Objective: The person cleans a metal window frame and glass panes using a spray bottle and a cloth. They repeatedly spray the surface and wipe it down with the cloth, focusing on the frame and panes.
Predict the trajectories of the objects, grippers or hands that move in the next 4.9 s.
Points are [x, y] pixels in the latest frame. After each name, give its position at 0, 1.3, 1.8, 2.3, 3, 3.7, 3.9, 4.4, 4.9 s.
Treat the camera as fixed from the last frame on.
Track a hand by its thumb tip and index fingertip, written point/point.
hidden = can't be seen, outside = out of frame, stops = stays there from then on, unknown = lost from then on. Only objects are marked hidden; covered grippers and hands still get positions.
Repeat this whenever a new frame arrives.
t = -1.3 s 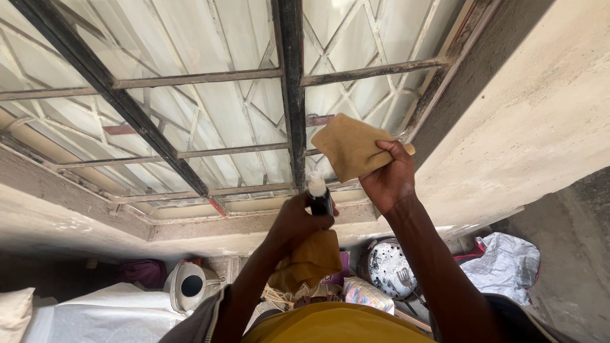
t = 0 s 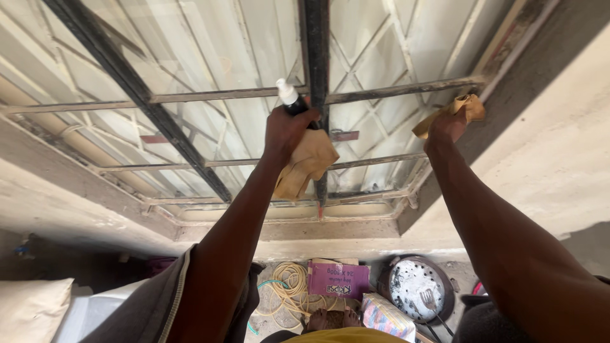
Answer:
black spray bottle with white nozzle: [295, 104] [299, 112] [296, 102] [307, 86] [291, 91] [265, 137] [261, 153] [266, 163] [256, 169]
small tan cloth: [452, 114] [407, 135] [412, 155] [424, 127] [409, 119] [346, 122] [342, 121] [334, 119] [339, 133]
crumpled ochre-brown cloth: [306, 163] [311, 171] [310, 161] [315, 149] [302, 154] [284, 192] [281, 206] [285, 217] [276, 219]
left hand: [317, 116]/[311, 119] [322, 123]/[317, 121] [320, 113]/[315, 110] [329, 100]/[320, 103] [315, 106]/[310, 99] [288, 144]/[287, 137] [284, 159]/[282, 150] [288, 170]/[286, 161] [278, 175]/[277, 166]
right hand: [453, 111]/[455, 108] [411, 142]/[414, 139] [435, 145]/[426, 138] [432, 132]/[452, 128] [413, 116]/[426, 113] [349, 124]/[354, 110] [344, 125]/[343, 111] [330, 132]/[330, 117] [339, 139]/[338, 130]

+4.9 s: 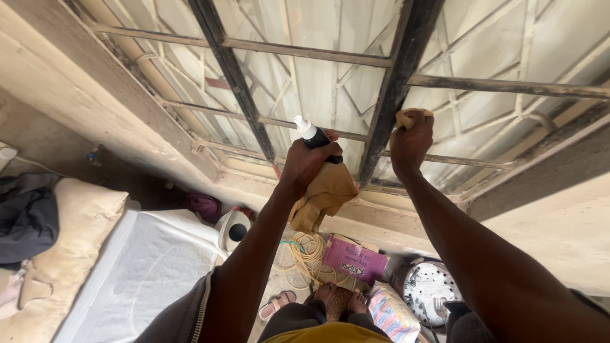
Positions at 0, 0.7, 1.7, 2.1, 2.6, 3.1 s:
black spray bottle with white nozzle: [315, 139] [304, 144] [383, 151] [400, 157] [406, 177] [380, 156]
small tan cloth: [406, 120] [394, 153] [443, 167] [463, 172] [462, 186] [479, 183]
crumpled ochre-brown cloth: [324, 194] [315, 200] [376, 213] [390, 219] [402, 240] [382, 215]
left hand: [338, 151]/[336, 140] [325, 155]/[322, 144] [411, 170]/[403, 168] [423, 175]/[419, 170] [433, 197]/[434, 194] [403, 168]/[403, 167]
right hand: [404, 127]/[405, 116] [401, 144]/[395, 137] [478, 155]/[455, 147] [470, 183]/[469, 161] [464, 191]/[456, 171] [499, 178]/[496, 175]

